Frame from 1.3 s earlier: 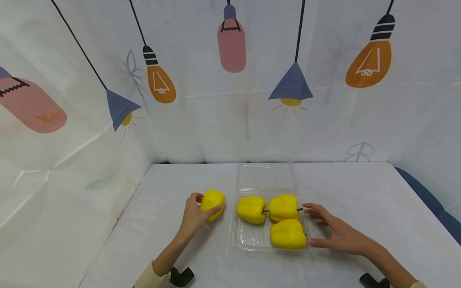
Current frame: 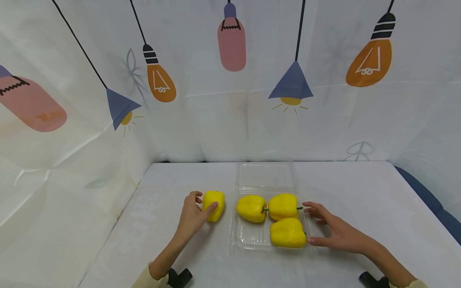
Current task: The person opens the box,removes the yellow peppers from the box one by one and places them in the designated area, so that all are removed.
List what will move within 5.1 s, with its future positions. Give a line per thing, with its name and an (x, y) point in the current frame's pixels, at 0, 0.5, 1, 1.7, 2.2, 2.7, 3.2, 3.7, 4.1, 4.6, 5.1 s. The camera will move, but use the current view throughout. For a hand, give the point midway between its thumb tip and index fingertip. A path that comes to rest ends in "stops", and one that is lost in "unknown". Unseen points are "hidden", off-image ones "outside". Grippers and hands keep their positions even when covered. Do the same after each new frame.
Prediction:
left hand: (209, 202) (213, 201) (226, 204) (238, 209) (248, 211) (256, 217) (264, 221) (273, 227) (278, 225) (285, 229) (289, 233)

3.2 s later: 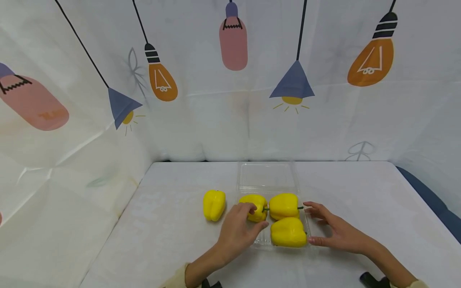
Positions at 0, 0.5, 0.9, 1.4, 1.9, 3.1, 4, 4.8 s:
left hand: (264, 220) (274, 226) (279, 224) (286, 228) (290, 233) (293, 236) (291, 233) (287, 229)

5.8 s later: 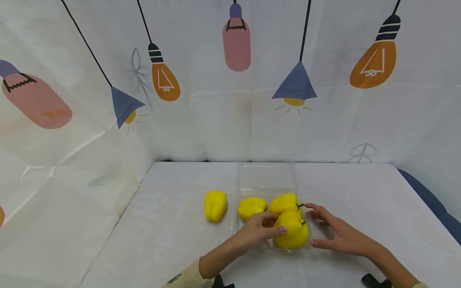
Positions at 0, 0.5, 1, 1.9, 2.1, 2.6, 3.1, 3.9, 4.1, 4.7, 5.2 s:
yellow bell pepper: (291, 230) (291, 230) (282, 231) (260, 221) (253, 214) (232, 201) (219, 197) (201, 192) (199, 191) (191, 194) (191, 199)
left hand: (286, 226) (285, 226) (282, 227) (260, 216) (253, 211) (230, 200) (216, 196) (196, 191) (193, 191) (185, 193) (185, 199)

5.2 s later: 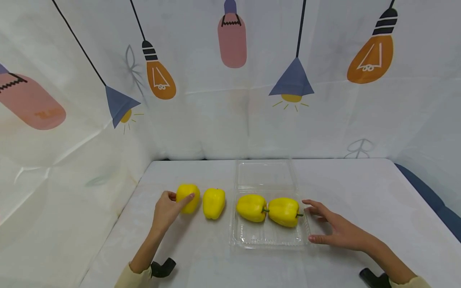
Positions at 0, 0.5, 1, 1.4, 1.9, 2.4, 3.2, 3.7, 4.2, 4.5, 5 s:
left hand: (182, 198) (185, 201) (185, 201) (185, 202) (186, 197) (189, 196) (205, 196) (214, 196) (224, 197) (229, 198) (238, 201)

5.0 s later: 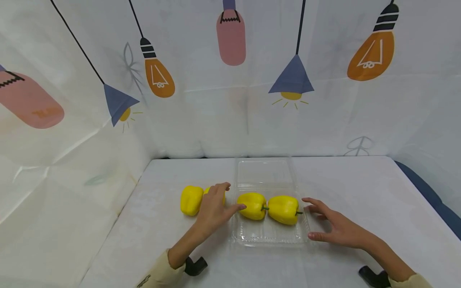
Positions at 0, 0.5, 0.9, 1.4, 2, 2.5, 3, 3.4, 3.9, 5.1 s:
left hand: (238, 199) (247, 202) (250, 204) (254, 208) (255, 208) (255, 208) (256, 207) (256, 206) (254, 206) (243, 202)

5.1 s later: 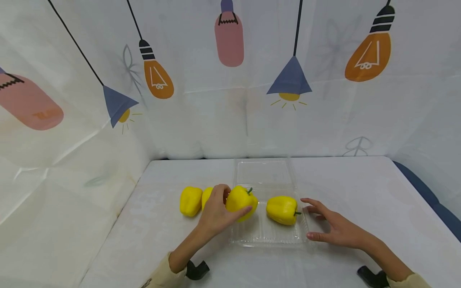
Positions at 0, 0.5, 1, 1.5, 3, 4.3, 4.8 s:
yellow bell pepper: (242, 203) (234, 201) (226, 203) (220, 209) (205, 227) (208, 230) (208, 230)
left hand: (241, 202) (231, 201) (224, 202) (217, 207) (203, 226) (207, 225) (208, 226)

